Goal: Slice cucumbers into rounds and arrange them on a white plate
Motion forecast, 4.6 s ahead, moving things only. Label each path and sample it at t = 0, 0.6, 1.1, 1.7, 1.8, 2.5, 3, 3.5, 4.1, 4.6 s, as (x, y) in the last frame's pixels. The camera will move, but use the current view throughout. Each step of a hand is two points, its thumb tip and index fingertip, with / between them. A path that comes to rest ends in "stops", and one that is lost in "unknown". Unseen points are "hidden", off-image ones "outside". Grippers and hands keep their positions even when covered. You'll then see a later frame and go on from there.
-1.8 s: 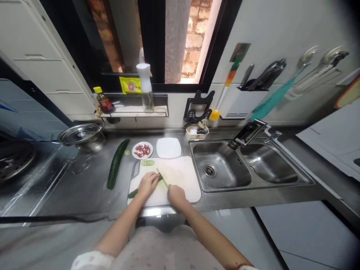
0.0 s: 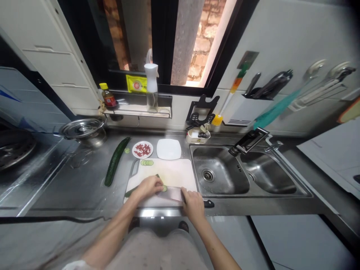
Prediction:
kitchen knife with black handle: (174, 194) (175, 193) (176, 191) (176, 190) (176, 190) (175, 188) (171, 174) (165, 179) stops
thin cucumber slice: (164, 188) (161, 177) (152, 163) stops
left hand: (164, 188)/(162, 188) (159, 177)/(159, 176) (150, 163)/(151, 160) (151, 162)/(152, 163) (152, 162)/(152, 164) (150, 167)/(150, 166) (151, 175)/(151, 175) (153, 175)/(154, 175) (156, 178)/(158, 176) (156, 178)/(158, 176)
right hand: (184, 199)/(183, 188) (187, 199)/(184, 189) (189, 200)/(185, 189) (189, 198)/(185, 189) (189, 198)/(185, 189) (187, 196)/(184, 188) (176, 186)/(176, 189) (171, 188)/(171, 191) stops

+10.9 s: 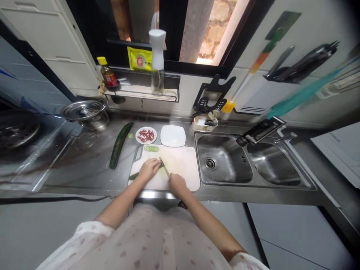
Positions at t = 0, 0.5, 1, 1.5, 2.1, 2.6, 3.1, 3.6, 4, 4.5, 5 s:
kitchen knife with black handle: (165, 169) (166, 170) (164, 165) (168, 173) (163, 164) (167, 172) (170, 176) (174, 174) (174, 171) (176, 172) (178, 172)
thin cucumber slice: hidden hidden hidden hidden hidden hidden hidden (166, 166) (165, 163) (164, 160) (159, 150)
left hand: (160, 164)/(162, 163) (160, 164)/(162, 163) (160, 165)/(162, 163) (160, 165)/(162, 163) (160, 164)/(163, 163) (160, 165)/(163, 164) (160, 163)/(162, 163) (157, 159)/(159, 158) (162, 160)/(163, 158) (162, 159)/(162, 159) (157, 150)/(157, 149)
right hand: (172, 179)/(170, 179) (172, 181)/(170, 181) (171, 177)/(169, 177) (174, 185)/(172, 184) (170, 176)/(168, 175) (174, 182)/(172, 182) (177, 187)/(176, 187) (184, 181)/(182, 180) (185, 178)/(184, 170) (188, 182)/(186, 173) (190, 182)/(188, 174)

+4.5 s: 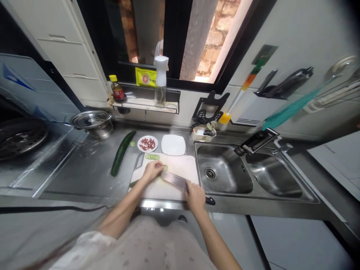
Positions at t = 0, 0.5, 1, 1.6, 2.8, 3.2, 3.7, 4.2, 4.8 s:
kitchen knife with black handle: (176, 181) (178, 180) (178, 180) (177, 179) (176, 177) (172, 177) (168, 175) stops
thin cucumber slice: (165, 168) (159, 158) stops
left hand: (163, 167)/(162, 167) (158, 158)/(157, 157) (156, 157)/(158, 157) (154, 161)/(155, 161) (154, 181)/(155, 174) (156, 178)/(157, 171) (158, 177)/(162, 172) stops
right hand: (187, 190)/(186, 182) (190, 191)/(188, 183) (191, 191)/(189, 184) (188, 189)/(187, 185) (184, 188)/(183, 190) (178, 187)/(178, 189) (174, 186)/(173, 189) stops

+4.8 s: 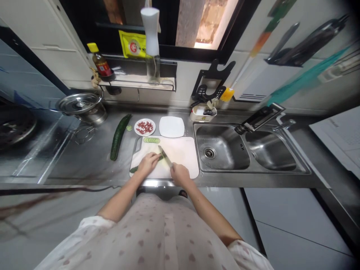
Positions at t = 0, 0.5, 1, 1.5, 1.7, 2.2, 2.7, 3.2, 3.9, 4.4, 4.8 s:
right hand: (173, 167)/(172, 168) (173, 167)/(172, 169) (172, 167)/(172, 167) (170, 164)/(170, 165) (172, 167)/(171, 167) (169, 163)/(168, 163) (169, 163)/(168, 163) (171, 165)/(170, 166) (170, 164)/(168, 164) (171, 166)/(170, 167) (169, 163)/(167, 163)

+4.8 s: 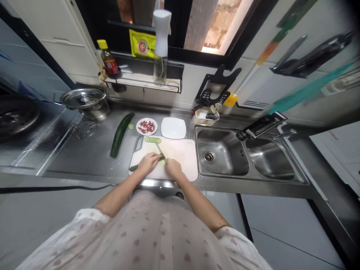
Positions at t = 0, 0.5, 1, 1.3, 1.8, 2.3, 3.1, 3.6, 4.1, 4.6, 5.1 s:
kitchen knife with black handle: (161, 153) (161, 152) (163, 156) (161, 153) (165, 159) (161, 153) (162, 154) (163, 155) (167, 163) (171, 167) (172, 164)
right hand: (168, 163)/(167, 163) (168, 163)/(166, 164) (170, 166)/(168, 167) (168, 164)/(167, 165) (171, 169)/(170, 169) (168, 164)/(166, 163) (169, 165)/(167, 165) (169, 166)/(167, 166) (174, 176)/(172, 175) (178, 177)/(176, 177) (184, 173)/(181, 168)

